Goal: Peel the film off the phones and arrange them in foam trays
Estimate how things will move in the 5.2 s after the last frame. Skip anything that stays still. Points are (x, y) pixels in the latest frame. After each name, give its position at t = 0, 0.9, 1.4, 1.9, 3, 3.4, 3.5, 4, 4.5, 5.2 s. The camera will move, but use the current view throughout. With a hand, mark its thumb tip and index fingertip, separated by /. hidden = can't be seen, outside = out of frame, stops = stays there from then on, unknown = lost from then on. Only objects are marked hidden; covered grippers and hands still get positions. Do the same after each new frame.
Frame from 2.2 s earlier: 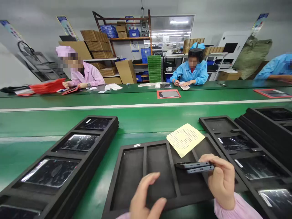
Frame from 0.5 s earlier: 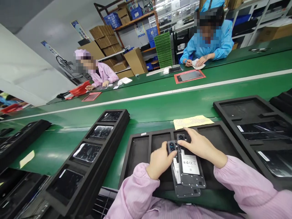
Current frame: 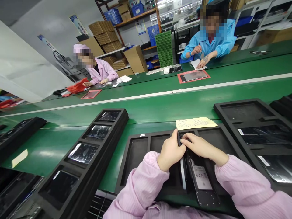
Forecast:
dark smartphone: (182, 163) (187, 164) (190, 168) (184, 155) (184, 150) (185, 153) (186, 154) (186, 154) (191, 158) hidden
dark smartphone: (201, 175) (196, 163) (195, 161) (193, 158) (189, 150) (191, 153) (191, 153) (191, 154) (196, 158) (187, 157)
left hand: (182, 146)/(177, 129) (182, 136)/(183, 133) (184, 141)/(185, 135) (179, 136)/(177, 130) (183, 140)/(181, 131) (184, 141)/(181, 131) (185, 143)/(182, 131) (186, 147)/(183, 131) (191, 150)/(182, 128) (187, 166)/(190, 159)
right hand: (181, 139)/(182, 142) (184, 130)/(184, 135) (185, 131)/(182, 131) (186, 136)/(181, 131) (184, 136)/(180, 132) (184, 137)/(180, 131) (184, 139)/(180, 131) (185, 144)/(179, 131) (186, 142)/(182, 130) (185, 128)/(183, 125)

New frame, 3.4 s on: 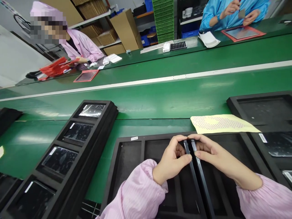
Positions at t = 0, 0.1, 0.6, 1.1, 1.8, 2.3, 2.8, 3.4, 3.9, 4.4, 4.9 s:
dark smartphone: (194, 177) (195, 179) (195, 179) (202, 184) hidden hidden hidden hidden hidden hidden (174, 161)
dark smartphone: (202, 177) (202, 178) (203, 179) (207, 179) (195, 172) (190, 158) (188, 164) (194, 169) (185, 183) (180, 178) (190, 151)
clear protective film: hidden hidden hidden hidden (204, 203) (190, 175) (181, 155) (170, 141) (166, 151) (178, 159) hidden
left hand: (192, 158)/(187, 139) (194, 161)/(188, 140) (195, 167)/(189, 139) (202, 172)/(189, 135) (202, 215)/(204, 199) (185, 194)/(190, 177) (184, 181)/(190, 167) (174, 156)/(181, 160) (173, 160)/(188, 166) (175, 153)/(188, 162) (182, 153)/(181, 145)
right hand: (193, 152)/(185, 138) (193, 156)/(185, 138) (194, 163)/(184, 138) (195, 160)/(188, 136) (204, 156)/(197, 141) unknown

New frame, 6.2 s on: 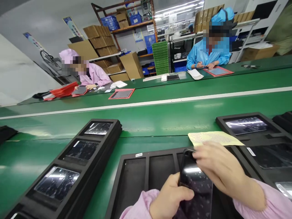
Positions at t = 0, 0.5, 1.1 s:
dark smartphone: (195, 187) (188, 171) (192, 186)
clear protective film: (195, 187) (174, 170) (175, 150)
left hand: (193, 195)/(196, 186) (185, 176)/(185, 175) (178, 161)/(186, 162)
right hand: (204, 167)/(199, 172) (199, 217)/(182, 205) (187, 152)/(193, 160)

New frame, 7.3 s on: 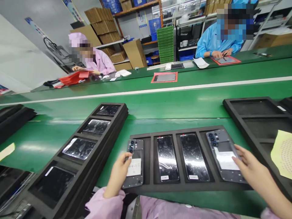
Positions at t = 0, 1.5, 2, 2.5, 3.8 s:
black foam tray: (179, 159) (179, 159) (176, 155) (176, 156) (175, 154)
dark smartphone: (135, 163) (140, 157) stops
dark smartphone: (225, 156) (218, 152) stops
left hand: (130, 158)/(133, 156) (199, 204)/(207, 206) outside outside (186, 187)/(190, 183)
right hand: (236, 151)/(233, 145) (243, 161)/(237, 156) (242, 165)/(239, 158) (246, 175)/(239, 168) (220, 184)/(220, 174)

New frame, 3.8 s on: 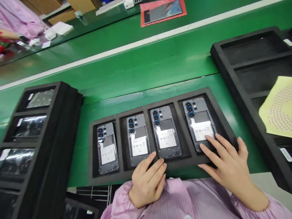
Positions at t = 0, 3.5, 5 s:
left hand: (162, 172)/(167, 165) (121, 157)/(114, 148) (161, 150)/(159, 136)

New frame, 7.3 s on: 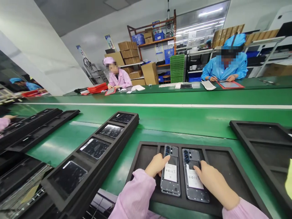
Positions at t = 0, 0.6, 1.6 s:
dark smartphone: (171, 170) (172, 171) (206, 153)
dark smartphone: (195, 175) (195, 175) (215, 169)
left hand: (171, 157)/(167, 162) (173, 157)/(172, 159) (209, 177)/(197, 148)
right hand: (199, 165)/(200, 167) (194, 159)/(196, 162) (207, 169)/(220, 148)

